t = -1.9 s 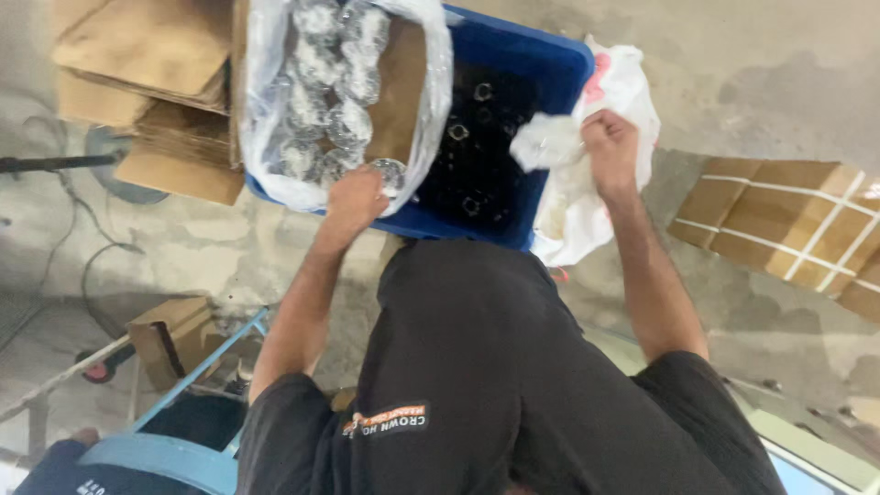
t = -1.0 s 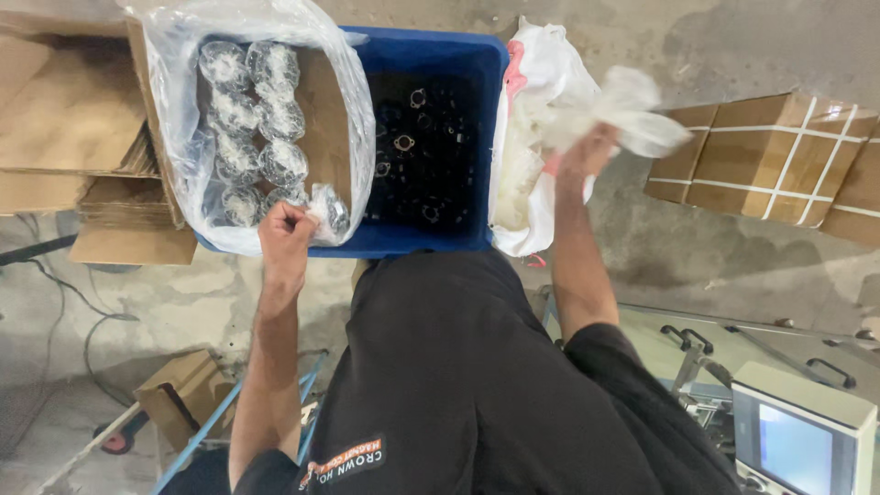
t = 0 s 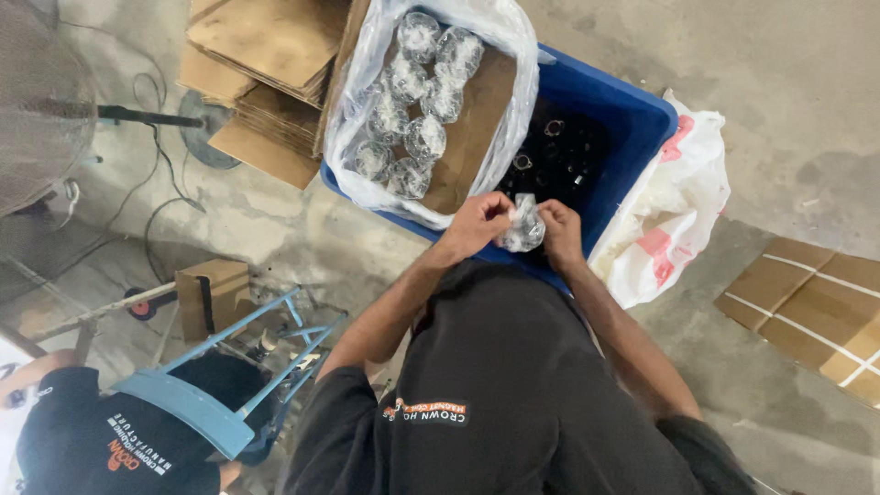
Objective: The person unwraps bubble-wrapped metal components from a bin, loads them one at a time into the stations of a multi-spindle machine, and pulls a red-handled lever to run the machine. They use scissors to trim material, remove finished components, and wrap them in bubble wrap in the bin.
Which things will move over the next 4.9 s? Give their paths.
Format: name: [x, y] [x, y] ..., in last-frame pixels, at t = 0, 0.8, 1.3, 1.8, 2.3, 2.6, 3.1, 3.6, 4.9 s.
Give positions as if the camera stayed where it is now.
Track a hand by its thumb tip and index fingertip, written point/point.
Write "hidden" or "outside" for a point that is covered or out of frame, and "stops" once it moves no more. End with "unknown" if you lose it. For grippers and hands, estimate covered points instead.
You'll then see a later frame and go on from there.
plastic-wrapped black stator: [459, 51] [461, 43] [516, 157] [513, 219] hidden hidden hidden hidden hidden
plastic-wrapped black stator: [441, 100] [441, 100] [441, 100] [441, 100] [443, 79] [443, 80] [469, 153] [513, 202] hidden
plastic-wrapped black stator: [425, 138] [425, 138] [425, 138] [425, 138] [425, 138] [425, 138] [425, 138] [425, 138] [493, 167]
bunch of clear plastic wrappers: hidden [543, 207] [532, 218] [526, 240] [546, 228] [549, 244] [522, 233] [520, 243] [500, 219]
left hand: [511, 219]/[512, 216] [484, 37]/[476, 53] [507, 134]/[506, 142] [502, 219]/[494, 223] [445, 84]/[445, 87] [451, 94]/[438, 95] [439, 134]/[443, 135] [511, 204]/[502, 203] [460, 169]/[454, 170]
right hand: [538, 204]/[531, 208] [577, 209]/[577, 211] [540, 147]/[529, 144] [528, 208]/[536, 203] [570, 218]/[560, 209] [564, 222]/[567, 235] [525, 221]/[515, 208] [507, 196]/[495, 198] [489, 183]/[477, 174]

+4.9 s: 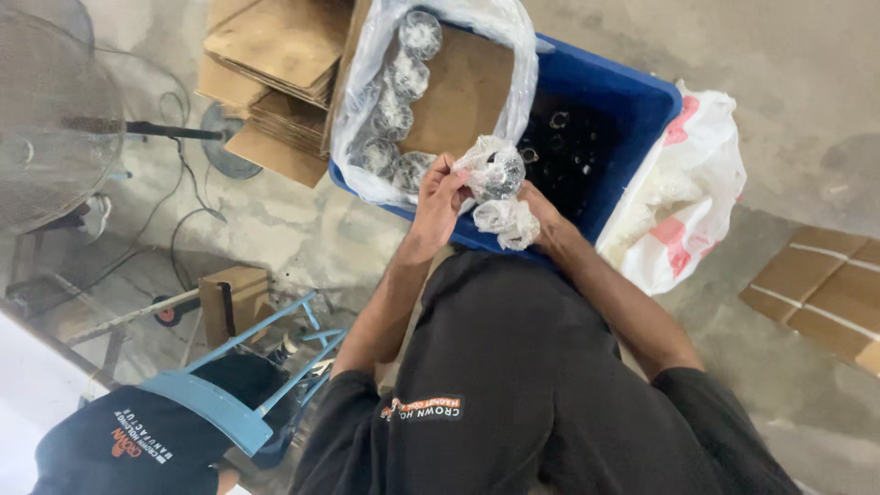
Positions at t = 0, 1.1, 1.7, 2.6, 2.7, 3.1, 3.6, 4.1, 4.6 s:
bunch of clear plastic wrappers: [506, 221] [566, 235] [580, 226] hidden hidden hidden hidden hidden hidden
left hand: [463, 171]/[457, 173] [553, 224]/[552, 217] [573, 248]/[577, 227] [525, 230]/[551, 208] [524, 234]/[552, 206] [530, 226]/[554, 204] [506, 226]/[512, 199] [511, 203]/[514, 183] [505, 245]/[516, 237]
right hand: [494, 186]/[482, 177] [586, 210]/[581, 223] [582, 231]/[600, 213] [581, 225]/[585, 216] [615, 216]/[623, 211] [581, 151]/[591, 141] [563, 188]/[565, 179] [550, 189]/[550, 180] [522, 155]/[525, 120]

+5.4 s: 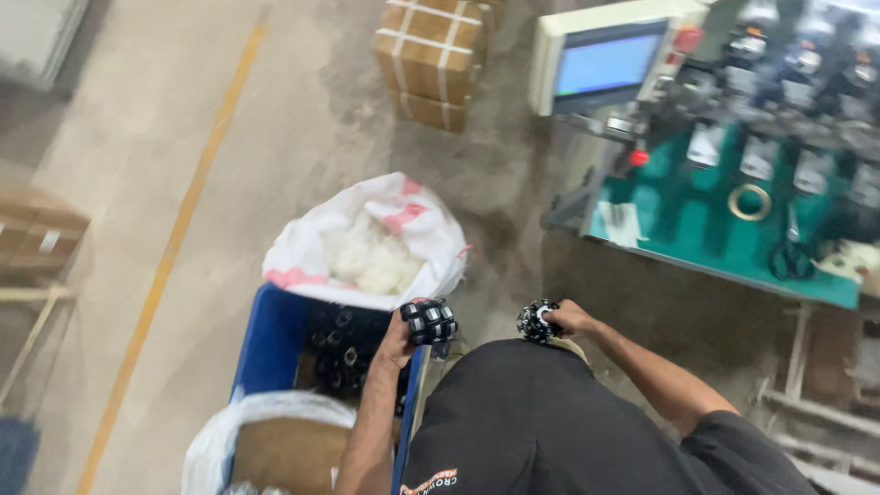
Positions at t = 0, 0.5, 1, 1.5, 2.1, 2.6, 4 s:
black stator core: [429, 322] [633, 246] hidden hidden hidden hidden hidden
black stator core: [538, 322] [720, 289] [746, 241] hidden hidden hidden hidden
black stator core: hidden hidden hidden [806, 241] outside outside outside
left hand: [421, 314]/[433, 304] [642, 239]/[632, 232] [744, 227]/[753, 196] [738, 263]/[778, 248] outside outside [848, 198]/outside
right hand: [538, 314]/[546, 326] [725, 276]/[720, 286] [763, 257]/[752, 251] [763, 256]/[754, 251] [873, 263]/[865, 262] outside/[878, 261] [847, 262]/[825, 255]

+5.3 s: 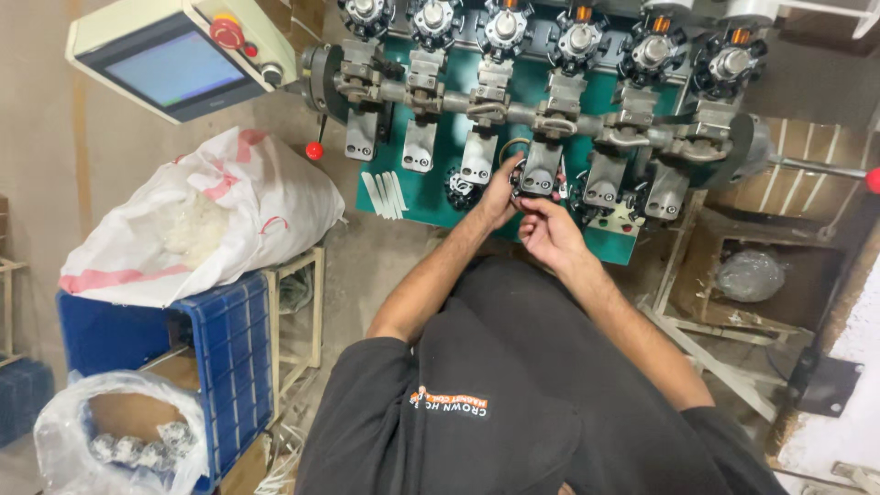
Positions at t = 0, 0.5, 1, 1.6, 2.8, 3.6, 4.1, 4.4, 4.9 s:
black stator core: hidden hidden hidden hidden hidden hidden [466, 232] [379, 193] [351, 156]
left hand: [526, 143]/[568, 159] [482, 196]/[475, 147] [452, 173]/[450, 163] [461, 138]/[490, 151] [408, 133]/[450, 145] [470, 190]/[459, 156] [479, 222]/[480, 200] [369, 149]/[398, 164] [360, 121]/[400, 135]
right hand: [526, 202]/[522, 199] [504, 209]/[499, 210] [481, 199]/[474, 200] [486, 220]/[477, 211] [426, 187]/[421, 186] [497, 243]/[491, 241] [478, 237]/[461, 218] [397, 202]/[395, 205] [375, 177]/[371, 176]

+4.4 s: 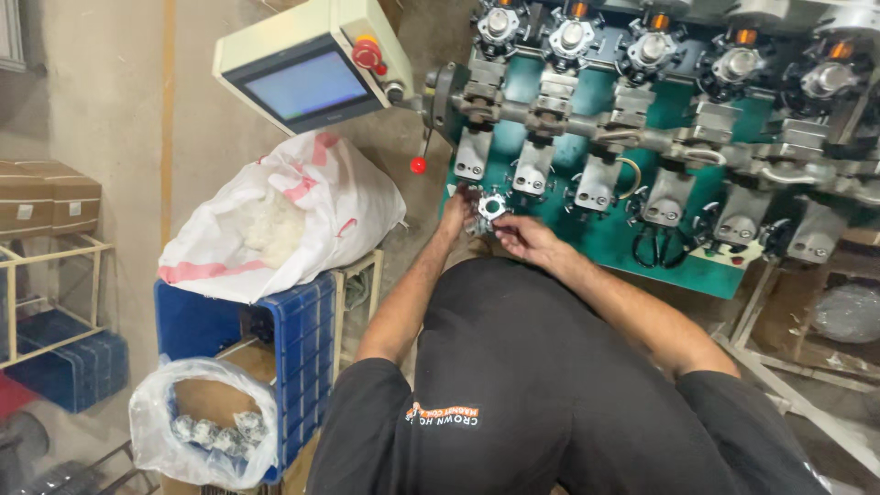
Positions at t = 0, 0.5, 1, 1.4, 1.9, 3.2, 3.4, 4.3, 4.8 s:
black stator core: [488, 209] [470, 173] stops
roll of masking tape: [623, 177] [623, 177] [623, 177] [510, 230] [503, 220] [510, 274] [519, 268] [512, 267] [503, 269]
left hand: [471, 161]/[495, 176] [471, 134]/[510, 150] [489, 177]/[508, 182] [498, 193]/[529, 221] [494, 193]/[508, 192] [536, 201]/[539, 186] [524, 254]/[532, 253] [527, 259]/[519, 251] [521, 204]/[514, 177]
right hand: [492, 216]/[490, 219] [476, 190]/[471, 189] [592, 204]/[610, 178] [513, 246]/[512, 231] [509, 241]/[510, 230] [526, 241]/[524, 242] [528, 248]/[519, 240] [522, 244]/[511, 227] [513, 237]/[508, 230]

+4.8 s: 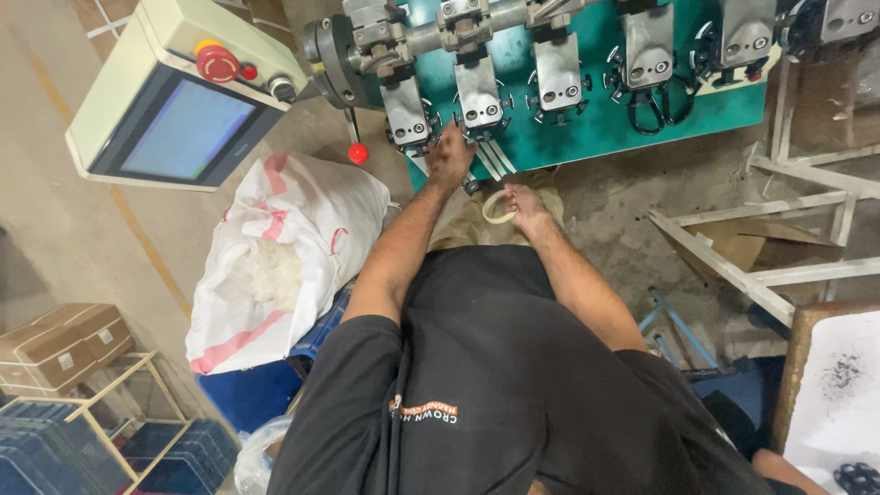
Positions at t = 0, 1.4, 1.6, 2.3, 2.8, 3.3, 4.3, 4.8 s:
black stator core: [828, 30] [828, 30] [828, 30] outside outside outside hidden hidden
black stator core: [736, 52] [736, 52] [736, 52] outside outside outside hidden hidden
black stator core: [646, 76] [646, 76] [646, 76] outside outside outside hidden hidden
black stator core: [560, 98] [560, 98] [560, 98] outside outside outside hidden hidden
black stator core: [483, 115] [483, 115] [483, 115] outside outside outside hidden hidden
black stator core: [413, 132] [413, 132] [413, 132] outside outside outside hidden hidden
roll of masking tape: [500, 206] [558, 105] [558, 105] [558, 105] [558, 105] [558, 105] [502, 214] [493, 209]
rotating six-station metal fixture: [509, 14] [509, 14] [509, 14] outside outside stops
left hand: [485, 131]/[465, 106] [324, 130]/[361, 121] [324, 71]/[334, 69] [317, 113]/[328, 101] [355, 161]/[379, 145] [425, 222]/[438, 225] [500, 193]/[498, 193] [461, 128]/[444, 123]
right hand: [494, 170]/[486, 165] [714, 39]/[717, 47] outside outside [765, 35]/outside [593, 110]/[588, 93] [490, 198]/[497, 183] [482, 171]/[477, 172]

